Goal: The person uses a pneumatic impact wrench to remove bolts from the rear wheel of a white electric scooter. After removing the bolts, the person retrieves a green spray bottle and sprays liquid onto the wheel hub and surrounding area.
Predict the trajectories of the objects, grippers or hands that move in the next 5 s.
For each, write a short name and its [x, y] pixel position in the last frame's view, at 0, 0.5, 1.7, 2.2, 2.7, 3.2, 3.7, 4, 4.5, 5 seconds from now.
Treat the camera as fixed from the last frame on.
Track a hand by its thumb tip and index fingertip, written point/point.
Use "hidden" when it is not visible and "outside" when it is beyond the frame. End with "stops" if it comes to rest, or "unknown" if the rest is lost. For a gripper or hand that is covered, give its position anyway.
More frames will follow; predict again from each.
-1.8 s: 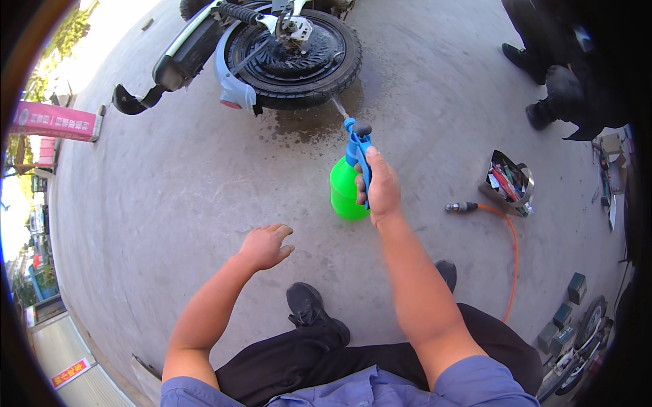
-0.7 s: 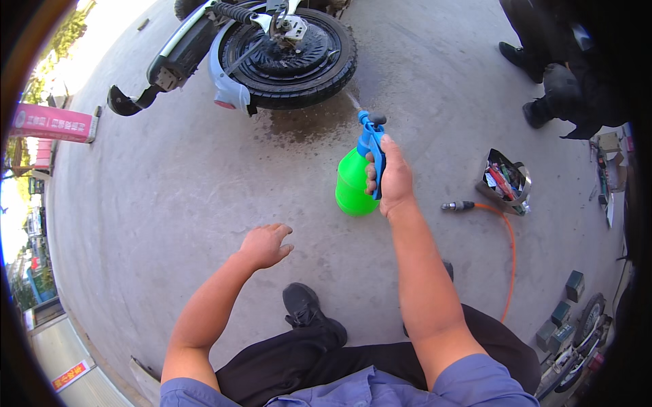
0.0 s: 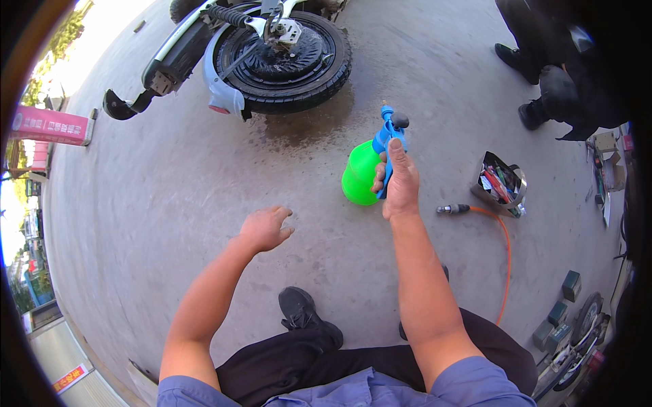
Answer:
green spray bottle with blue pump head: [369, 164] [360, 174] [308, 190] [344, 181] [320, 196] [347, 179] [344, 182] [352, 173] [358, 173] [348, 175]
left hand: [291, 229]/[288, 214] [315, 143]/[309, 128] [286, 231]/[282, 216] [290, 229]/[287, 215] [290, 230]/[286, 217] [293, 232]/[289, 218] [292, 232]/[288, 218] [298, 208]/[294, 194] [320, 138]/[315, 121] [279, 140]/[270, 132]
right hand: [397, 141]/[383, 158] [373, 166]/[374, 182] [325, 168]/[316, 191] [372, 154]/[357, 170] [339, 165]/[330, 187] [370, 149]/[356, 168] [374, 149]/[358, 168] [386, 147]/[368, 166] [375, 159]/[369, 174] [367, 160]/[358, 178]

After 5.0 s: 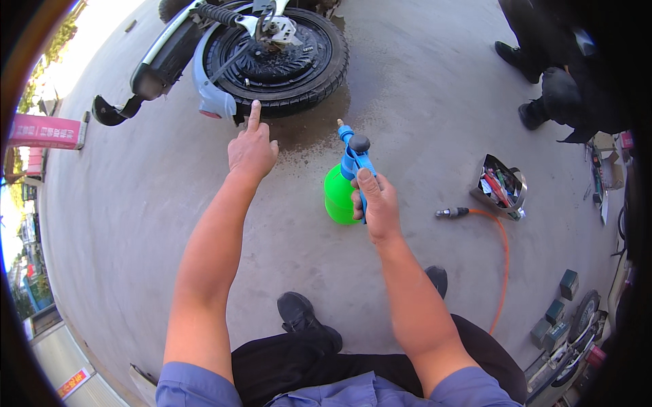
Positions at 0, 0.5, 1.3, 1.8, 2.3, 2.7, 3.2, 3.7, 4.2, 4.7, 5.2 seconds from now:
green spray bottle with blue pump head: [346, 183] [305, 197] [332, 191] [341, 189] [318, 203] [351, 181] [357, 175] [356, 176] [346, 179] [312, 198] [341, 191]
left hand: [273, 144]/[264, 136] [287, 211]/[281, 196] [288, 216]/[283, 202] [287, 217]/[282, 202] [293, 218]/[287, 203] [296, 214]/[291, 200] [308, 175]/[302, 158] [309, 145]/[306, 137] [277, 150]/[265, 141] [284, 199]/[274, 189] [287, 203]/[278, 191]
right hand: [366, 169]/[356, 186] [324, 180]/[317, 200] [354, 166]/[343, 184] [372, 161]/[356, 177] [351, 165]/[337, 185] [387, 149]/[368, 167] [370, 169]/[371, 182] [377, 180]/[377, 192] [346, 184]/[351, 187] [332, 179]/[324, 199] [368, 165]/[352, 181]

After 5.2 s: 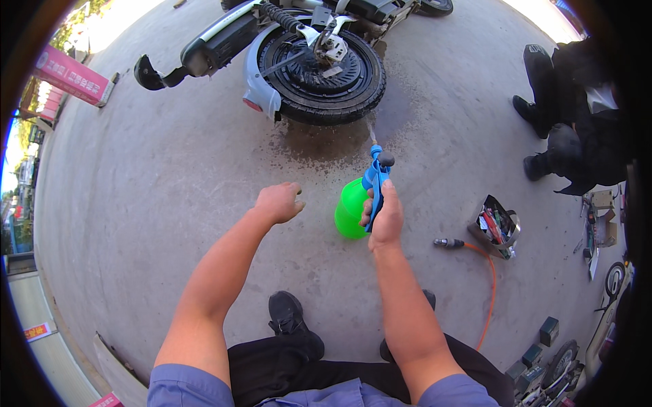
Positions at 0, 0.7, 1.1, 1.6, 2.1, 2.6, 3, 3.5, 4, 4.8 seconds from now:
green spray bottle with blue pump head: [360, 199] [361, 199] [359, 198] [372, 193] [377, 193] [379, 191] [380, 190] [381, 190] [380, 191] [372, 187]
left hand: [302, 205]/[295, 193] [296, 205]/[290, 194] [298, 205]/[292, 194] [311, 199]/[305, 188] [352, 157]/[348, 141] [341, 154]/[331, 151] [310, 144]/[299, 137] [357, 166]/[353, 152] [351, 158]/[351, 145] [311, 153]/[306, 150]
right hand: [388, 181]/[370, 194] [398, 179]/[376, 191] [406, 178]/[379, 191] [409, 181]/[385, 190] [384, 198]/[386, 204] [387, 191]/[387, 193] [383, 192]/[384, 192] [390, 192]/[388, 196] [400, 190]/[397, 201] [373, 184]/[374, 187]

